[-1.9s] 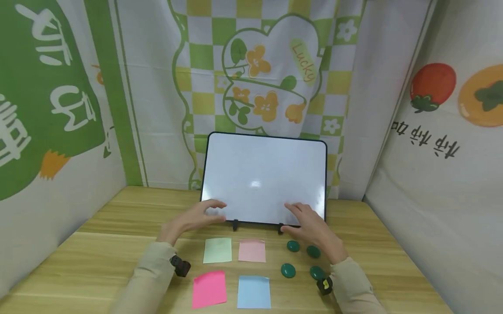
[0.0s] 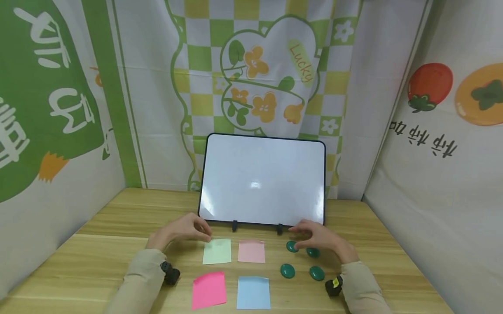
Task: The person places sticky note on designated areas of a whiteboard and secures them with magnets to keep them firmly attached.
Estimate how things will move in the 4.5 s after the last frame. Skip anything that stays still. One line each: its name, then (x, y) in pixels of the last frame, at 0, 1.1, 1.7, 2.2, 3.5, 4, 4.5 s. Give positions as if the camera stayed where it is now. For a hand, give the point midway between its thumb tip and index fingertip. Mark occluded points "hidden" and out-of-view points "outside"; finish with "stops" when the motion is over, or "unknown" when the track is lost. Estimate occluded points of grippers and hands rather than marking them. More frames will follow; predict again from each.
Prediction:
light green sticky note: (217, 251) (211, 256) (213, 253) (213, 253) (217, 228) (218, 218) (219, 200)
left hand: (205, 235) (203, 241) (202, 240) (202, 240) (204, 217) (205, 208) (206, 191)
right hand: (284, 236) (285, 244) stops

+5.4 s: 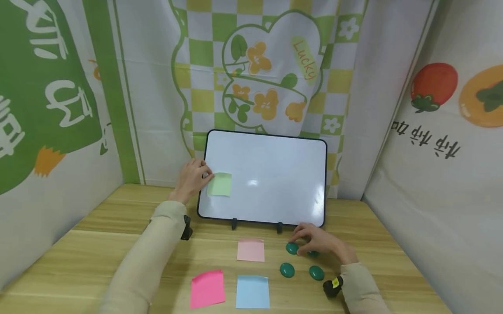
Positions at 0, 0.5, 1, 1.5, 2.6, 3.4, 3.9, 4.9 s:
round green magnet: (292, 249) (292, 248) (282, 235) (270, 220) (238, 192) (224, 176) stops
right hand: (285, 245) (285, 245) (276, 234) (264, 218) (232, 192) (219, 177) stops

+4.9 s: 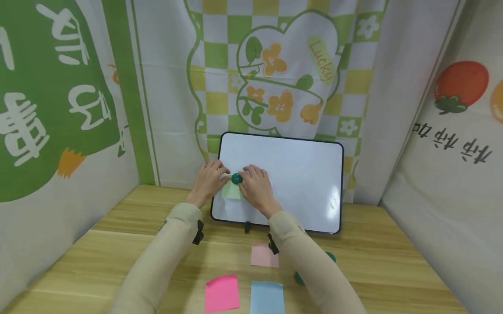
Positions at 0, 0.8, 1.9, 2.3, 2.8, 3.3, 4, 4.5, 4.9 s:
left hand: (224, 176) (225, 183) (224, 200) (224, 219) (225, 237) (225, 250) (222, 271) (219, 274) (217, 277)
right hand: (233, 178) (247, 185) (270, 211) (275, 225) (279, 238) (282, 246) (286, 256) (288, 261) (289, 265)

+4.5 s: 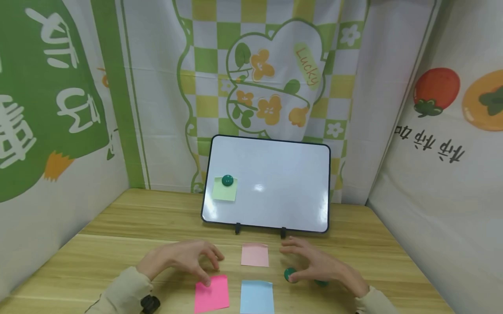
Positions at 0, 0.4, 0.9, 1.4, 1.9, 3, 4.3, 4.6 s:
hot pink sticky note: (211, 294) (213, 294) (200, 295) stops
right hand: (277, 260) (279, 264) (280, 265) (281, 269) stops

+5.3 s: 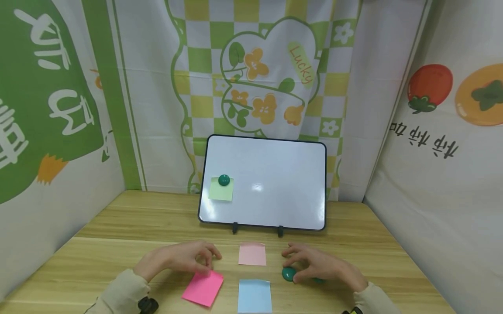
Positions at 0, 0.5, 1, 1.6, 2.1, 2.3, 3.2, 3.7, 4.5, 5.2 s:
hot pink sticky note: (203, 288) (204, 287) (205, 279) (214, 264) (224, 243) (228, 235) (239, 202) (246, 190) stops
left hand: (205, 271) (204, 268) (206, 261) (210, 246) (219, 228) (222, 220) (231, 190) (236, 181) stops

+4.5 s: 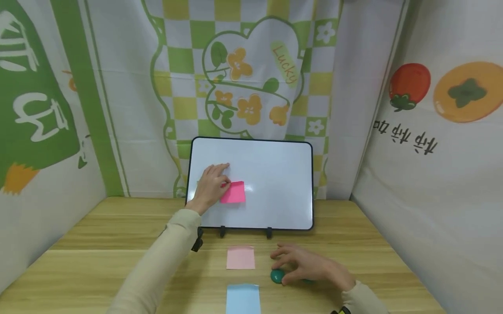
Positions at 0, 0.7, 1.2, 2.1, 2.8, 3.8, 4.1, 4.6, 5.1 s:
round green magnet: (277, 276) (271, 269) (262, 251) (244, 214) (237, 191) (234, 183) stops
right hand: (269, 272) (264, 265) (255, 249) (237, 214) (231, 191) (227, 184) (228, 184) (227, 185) (233, 189)

